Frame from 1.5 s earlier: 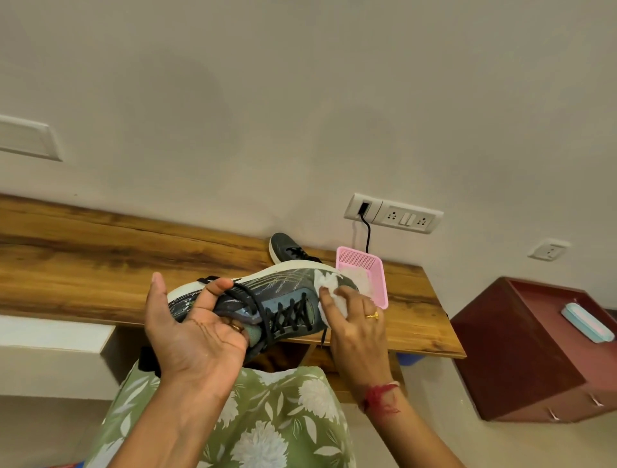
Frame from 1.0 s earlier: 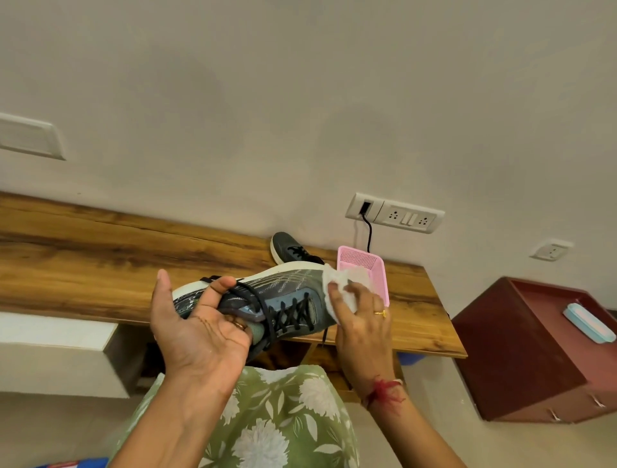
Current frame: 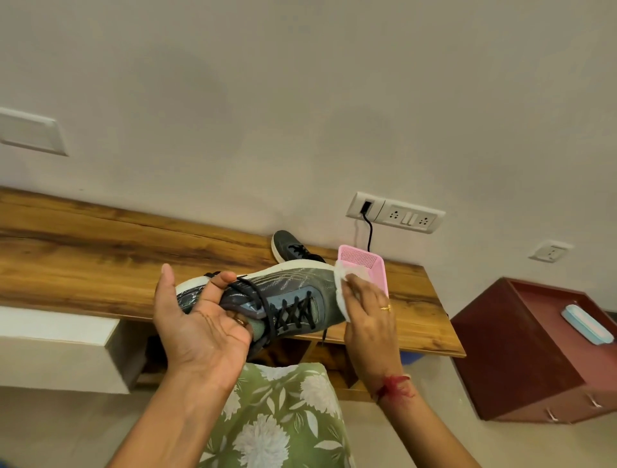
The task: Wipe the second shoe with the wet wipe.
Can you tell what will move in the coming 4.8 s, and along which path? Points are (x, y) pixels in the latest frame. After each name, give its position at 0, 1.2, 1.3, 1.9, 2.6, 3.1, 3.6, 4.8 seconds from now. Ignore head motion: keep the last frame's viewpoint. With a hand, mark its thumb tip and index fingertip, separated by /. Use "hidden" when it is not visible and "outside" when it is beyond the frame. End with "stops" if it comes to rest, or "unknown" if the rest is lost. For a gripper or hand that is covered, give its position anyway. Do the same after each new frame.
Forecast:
dark grey running shoe with white sole and striped pattern: (266, 298) (272, 300) (269, 298) (262, 289) (241, 284) (243, 285) (283, 303) (251, 280)
white wet wipe: (345, 285) (331, 294) (345, 284) (286, 292) (275, 285) (262, 299) (384, 269) (332, 294)
left hand: (175, 261)/(234, 270) (186, 266)/(235, 281) (189, 261)/(230, 288) (248, 256)/(256, 302) (283, 277)/(270, 311) (241, 257)/(268, 270) (205, 261)/(256, 272) (180, 274)/(220, 265)
right hand: (352, 309)/(346, 281) (337, 320)/(329, 287) (355, 309)/(349, 279) (264, 313)/(276, 291) (275, 297)/(283, 297) (261, 308)/(267, 301) (370, 272)/(373, 263) (328, 256)/(321, 257)

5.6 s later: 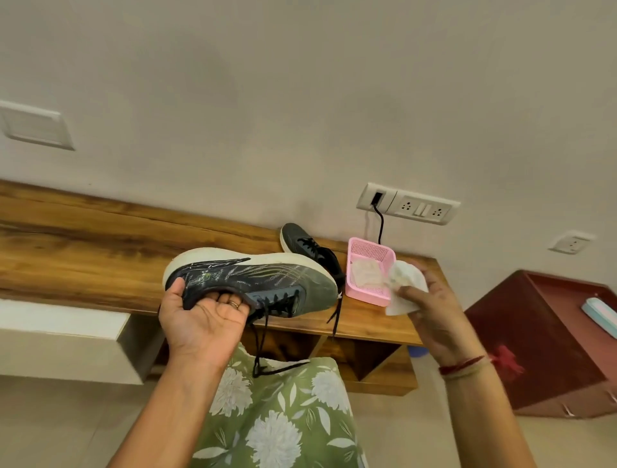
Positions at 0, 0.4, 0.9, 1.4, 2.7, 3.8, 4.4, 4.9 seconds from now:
dark grey running shoe with white sole and striped pattern: (255, 280) (268, 277) (270, 270) (286, 270) (283, 281) (309, 291) (291, 278) (294, 275)
white wet wipe: (404, 285) (342, 262) (347, 270) (328, 280) (307, 277) (261, 293) (283, 281) (266, 284)
left hand: (187, 270)/(223, 261) (198, 268)/(239, 259) (198, 267)/(243, 250) (215, 269)/(256, 253) (223, 279)/(266, 264) (237, 285)/(276, 274) (239, 276)/(280, 267) (234, 269)/(276, 260)
right hand: (393, 290)/(398, 264) (351, 272)/(347, 249) (350, 294)/(343, 265) (333, 307)/(321, 269) (312, 301)/(306, 262) (270, 318)/(260, 282) (297, 300)/(282, 269) (292, 297)/(273, 266)

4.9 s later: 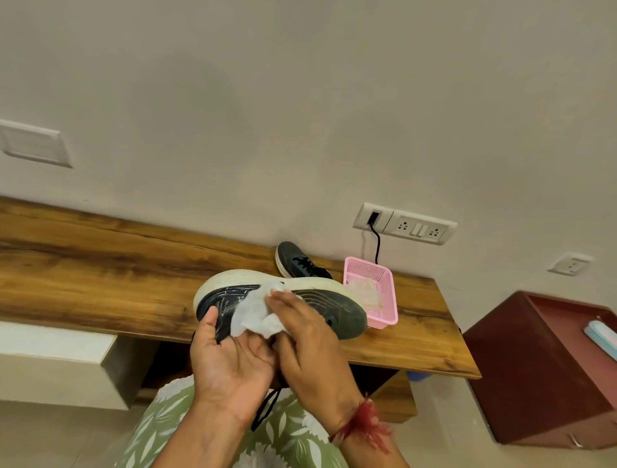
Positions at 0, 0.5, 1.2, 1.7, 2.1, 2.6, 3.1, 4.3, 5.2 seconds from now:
white wet wipe: (255, 312) (257, 309) (249, 319) (300, 300) (329, 292) (301, 309) (296, 306) (284, 312) (307, 306)
left hand: (221, 298)/(266, 286) (228, 302)/(267, 284) (192, 301)/(267, 289) (221, 297)/(268, 285) (213, 297)/(269, 287) (239, 290)/(273, 295) (223, 299)/(271, 293) (222, 299)/(272, 295) (220, 294)/(271, 291)
right hand: (281, 327)/(263, 292) (277, 320)/(261, 292) (267, 341)/(249, 307) (314, 301)/(300, 283) (335, 290)/(321, 280) (308, 326)/(298, 296) (307, 327)/(299, 293) (306, 331)/(291, 297) (304, 328)/(299, 290)

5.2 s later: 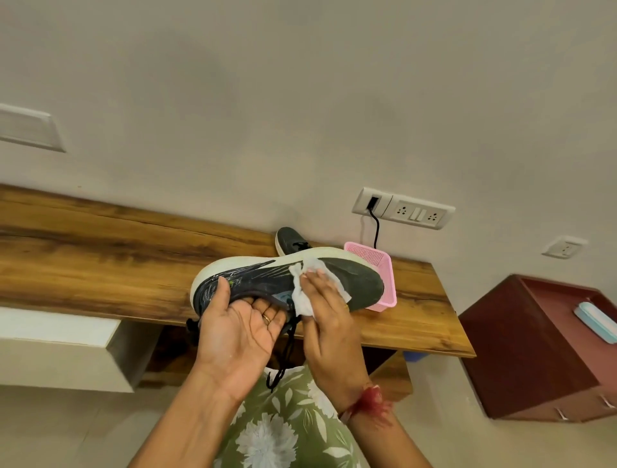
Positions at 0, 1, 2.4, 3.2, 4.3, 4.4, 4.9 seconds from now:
white wet wipe: (310, 286) (319, 290) (293, 304) (331, 267) (347, 273) (337, 278) (318, 277)
left hand: (225, 274)/(274, 271) (233, 280)/(280, 276) (222, 278)/(271, 276) (228, 276)/(276, 277) (209, 272)/(278, 274) (203, 271)/(276, 271) (200, 272)/(277, 272)
right hand: (309, 307)/(303, 271) (328, 305)/(318, 277) (300, 315)/(281, 297) (340, 308)/(322, 275) (355, 289)/(351, 259) (339, 287)/(340, 264) (326, 300)/(315, 279)

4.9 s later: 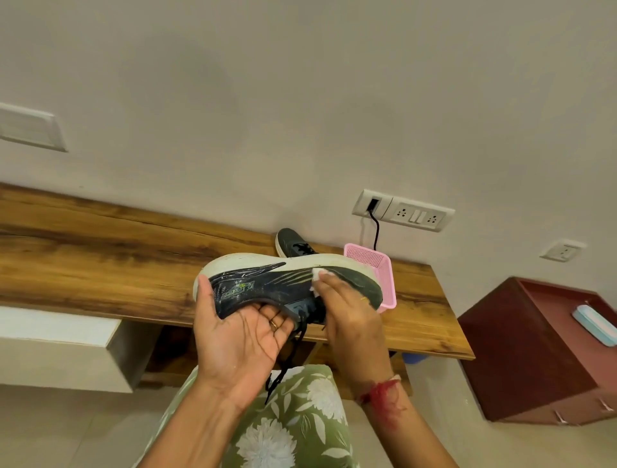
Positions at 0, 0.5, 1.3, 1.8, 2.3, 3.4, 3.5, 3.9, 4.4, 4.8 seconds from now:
white wet wipe: (319, 278) (345, 278) (352, 277) (361, 279) (348, 282) (305, 294) (309, 297) (324, 292) (306, 300) (329, 279)
left hand: (204, 272)/(279, 273) (211, 273)/(283, 276) (217, 277)/(286, 276) (215, 276)/(284, 273) (191, 280)/(277, 277) (240, 279)/(281, 270) (240, 282)/(281, 272) (237, 283)/(277, 262) (238, 286)/(279, 265) (246, 280)/(285, 267)
right hand: (328, 301)/(317, 280) (352, 287)/(352, 282) (360, 291)/(358, 291) (365, 292)/(366, 293) (349, 282)/(355, 266) (319, 319)/(303, 293) (324, 317)/(309, 294) (332, 308)/(324, 284) (321, 322)/(308, 295) (337, 292)/(333, 269)

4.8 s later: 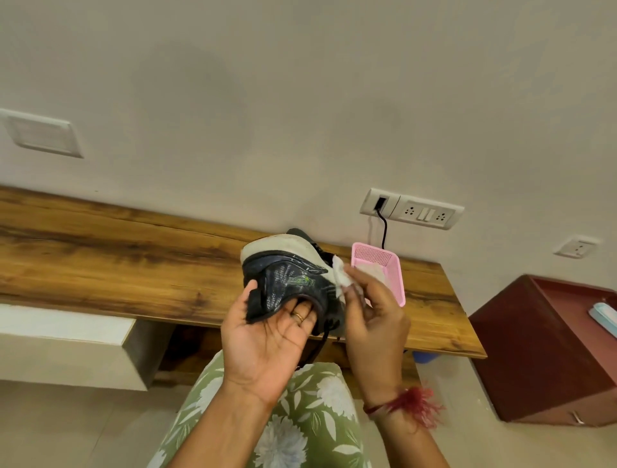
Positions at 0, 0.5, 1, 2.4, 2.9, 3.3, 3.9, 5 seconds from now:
dark grey running shoe with white sole and striped pattern: (289, 278) (292, 279) (297, 281) (282, 284) (283, 287) (286, 290) (294, 286) (286, 284)
white wet wipe: (339, 276) (325, 270) (339, 270) (296, 272) (283, 275) (293, 269) (333, 291) (310, 284)
left hand: (258, 278)/(296, 266) (267, 284)/(299, 270) (272, 288)/(301, 269) (275, 291)/(302, 281) (286, 293)/(308, 286) (291, 297)/(314, 286) (264, 284)/(295, 267) (265, 292)/(302, 276)
right hand: (347, 289)/(343, 266) (337, 281)/(322, 267) (349, 275)/(337, 264) (312, 289)/(294, 274) (303, 286)/(284, 275) (308, 278)/(291, 267) (337, 288)/(332, 282) (324, 302)/(308, 279)

